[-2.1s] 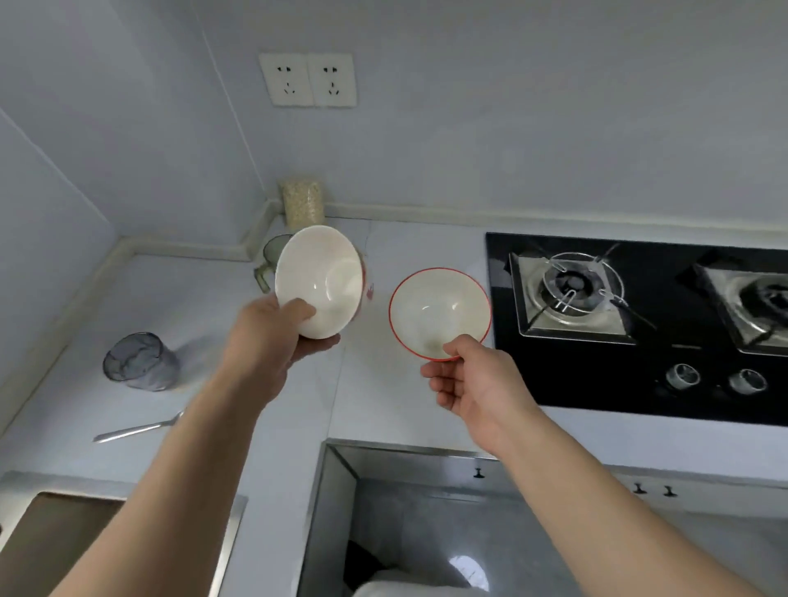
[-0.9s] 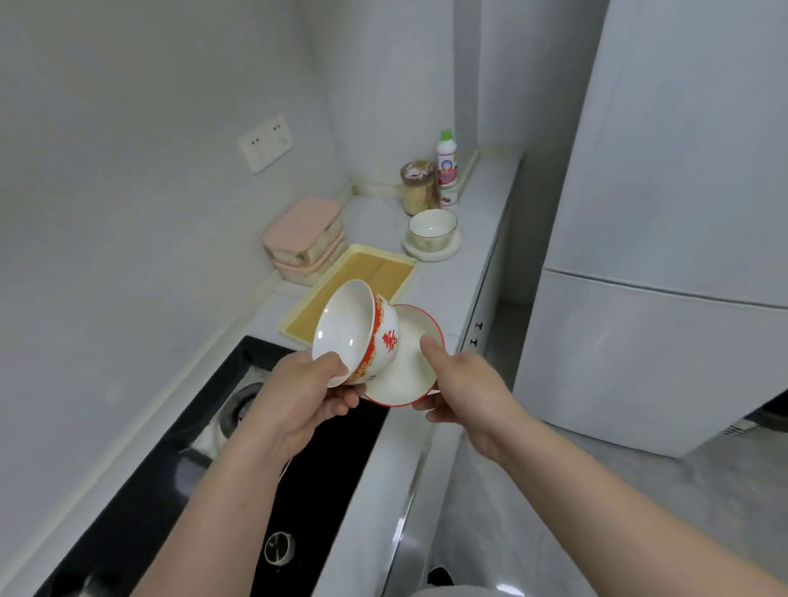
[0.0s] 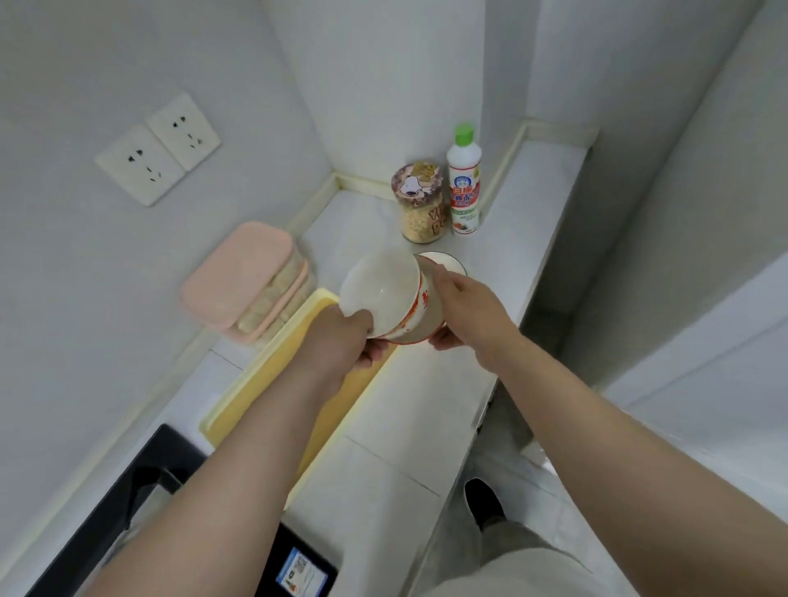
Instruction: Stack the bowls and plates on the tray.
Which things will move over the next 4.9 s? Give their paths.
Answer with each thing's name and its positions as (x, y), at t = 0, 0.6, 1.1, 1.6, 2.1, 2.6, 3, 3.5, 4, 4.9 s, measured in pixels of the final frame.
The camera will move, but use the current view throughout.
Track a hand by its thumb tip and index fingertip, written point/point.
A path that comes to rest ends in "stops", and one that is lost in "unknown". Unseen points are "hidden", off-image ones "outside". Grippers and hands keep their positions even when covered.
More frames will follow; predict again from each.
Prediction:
white bowl with red-orange pattern: (385, 293) (420, 257) (411, 262) (424, 267) (431, 271) (425, 279) hidden hidden hidden hidden
white bowl with thin red rim: (422, 315) (437, 287) (437, 285) (440, 298) (440, 298) (440, 298) hidden hidden hidden hidden
left hand: (362, 330)/(378, 328) (394, 280)/(394, 283) (392, 286)/(386, 282) (397, 285)/(386, 276) (402, 289)/(389, 275) (343, 351)/(339, 347) outside unknown
right hand: (435, 262)/(423, 287) (451, 270)/(452, 274) (454, 273)/(458, 261) (457, 239)/(453, 272) (463, 274)/(458, 285) (391, 309)/(393, 325) outside unknown

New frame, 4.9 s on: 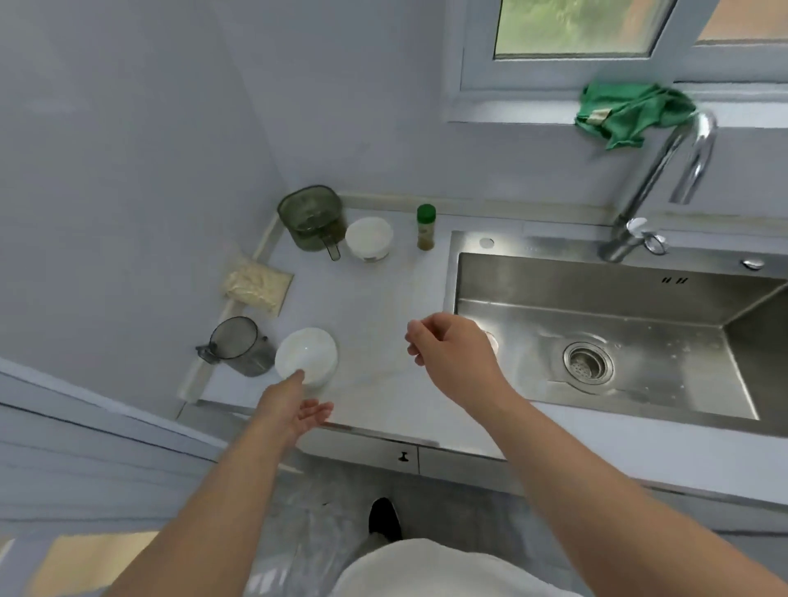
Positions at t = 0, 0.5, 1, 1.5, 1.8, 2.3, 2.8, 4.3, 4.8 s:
plain white bowl: (307, 356) (309, 355) (319, 294) (307, 264) (304, 220) (413, 263) outside hidden hidden
plain white bowl: (369, 238) (369, 238) (370, 237) (355, 232) (367, 235) (462, 288) outside hidden hidden
left hand: (306, 374)/(298, 384) (292, 379)/(295, 370) (299, 306)/(296, 299) (284, 273)/(284, 263) (284, 235)/(295, 213) (377, 274)/(396, 254) outside unknown
right hand: (414, 319)/(407, 341) (385, 268)/(380, 280) (378, 241)/(388, 249) (378, 238)/(374, 230) (385, 241)/(371, 237) (460, 302)/(450, 284) outside unknown

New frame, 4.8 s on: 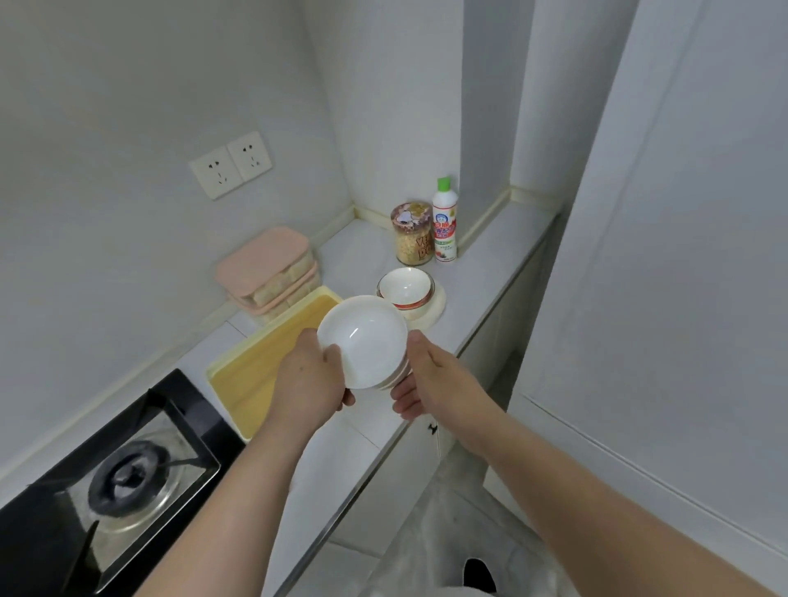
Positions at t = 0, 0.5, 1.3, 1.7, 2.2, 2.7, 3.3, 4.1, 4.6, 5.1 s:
white bowl with red-orange pattern: (405, 287) (405, 287) (405, 287) (405, 287) (405, 287) (383, 277) (355, 255) (347, 228) stops
white bowl with thin red rim: (409, 304) (409, 304) (409, 304) (409, 304) (409, 304) (384, 290) (357, 266) (349, 235) stops
cream bowl with dark rim: (412, 311) (412, 311) (412, 311) (412, 311) (412, 311) (385, 297) (359, 274) (351, 240) stops
cream plate: (421, 316) (421, 316) (421, 316) (421, 316) (421, 316) (386, 304) (361, 280) (352, 246) stops
plain white bowl: (362, 341) (390, 256) (403, 271) (403, 272) (402, 274) (386, 258) (354, 237) (341, 207) stops
plain white bowl: (396, 374) (388, 286) (401, 294) (401, 295) (400, 295) (384, 280) (355, 257) (346, 226) stops
left hand: (326, 347)/(331, 344) (362, 238)/(361, 258) (378, 257)/(376, 275) (381, 253)/(380, 277) (375, 252)/(387, 280) (363, 237)/(376, 259) (330, 229)/(347, 248) (337, 216)/(343, 234) (339, 218)/(348, 233) (319, 294)/(320, 299)
right hand: (410, 330)/(393, 351) (411, 262)/(406, 273) (420, 274)/(421, 279) (412, 261)/(427, 275) (431, 253)/(434, 276) (395, 246)/(407, 262) (368, 234)/(384, 247) (353, 210)/(356, 221) (360, 211)/(369, 228) (343, 270)/(347, 277)

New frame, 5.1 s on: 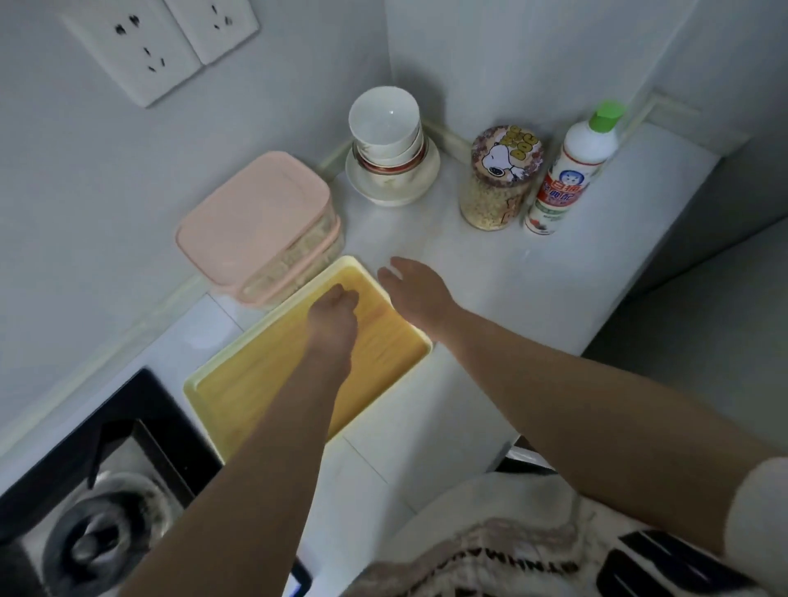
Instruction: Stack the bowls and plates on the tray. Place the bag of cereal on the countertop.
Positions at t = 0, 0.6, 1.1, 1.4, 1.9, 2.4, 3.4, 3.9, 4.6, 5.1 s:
wood-look tray with cream rim: (302, 363) (305, 376) (348, 371) (378, 356) (379, 351) (405, 328) (396, 329) stops
stacked food containers with pink lids: (261, 229) (261, 229) (261, 229) (261, 229) (261, 229) (261, 229) (261, 229) (277, 214) (296, 218) (296, 218)
left hand: (350, 298)/(348, 295) (308, 485)/(297, 459) (352, 505)/(353, 471) (387, 497)/(373, 433) (338, 477)/(322, 445) (340, 447)/(353, 445) (217, 313)/(255, 342) (244, 254)/(258, 273) (246, 361)/(281, 367) outside
right hand: (391, 263)/(392, 261) (365, 437)/(360, 430) (421, 410)/(414, 402) (453, 388)/(446, 386) (455, 381)/(460, 398) (468, 368)/(479, 391) (371, 327)/(370, 316) (369, 312)/(370, 293) unknown

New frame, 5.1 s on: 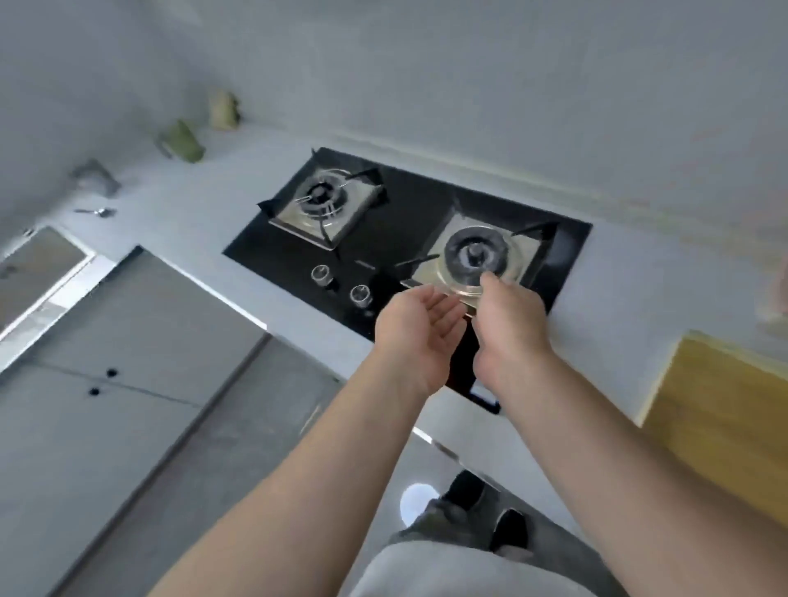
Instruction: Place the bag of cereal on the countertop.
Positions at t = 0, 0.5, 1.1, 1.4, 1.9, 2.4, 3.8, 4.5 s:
left hand: (435, 294)/(454, 298) (64, 438)/(82, 422) outside outside outside outside outside outside
right hand: (482, 285)/(475, 290) (128, 380)/(120, 397) outside outside outside outside outside outside

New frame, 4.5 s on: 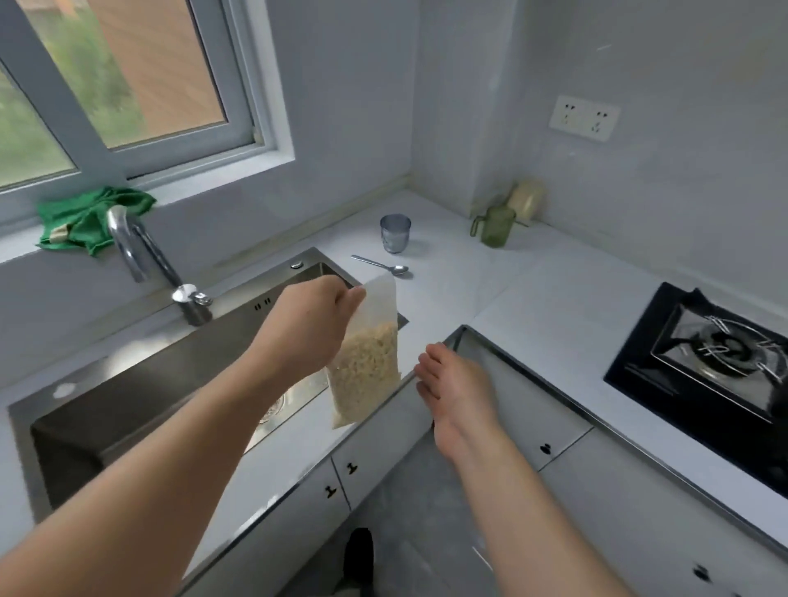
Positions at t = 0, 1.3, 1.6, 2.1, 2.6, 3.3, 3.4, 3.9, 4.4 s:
clear zip bag of oat cereal: (364, 359) (482, 237) (495, 230) (496, 229) (518, 254) outside outside outside outside
clear zip bag of oat cereal: (526, 201) (526, 201) (520, 198) (551, 208) (608, 236) outside outside outside hidden
left hand: (356, 282)/(332, 316) (492, 185)/(483, 190) (499, 194)/(491, 194) (503, 191)/(494, 195) (536, 201)/(522, 209) outside outside unknown
right hand: (425, 350)/(412, 355) (525, 199)/(528, 207) (512, 192)/(518, 202) (540, 202)/(550, 211) (600, 224)/(610, 231) outside outside unknown

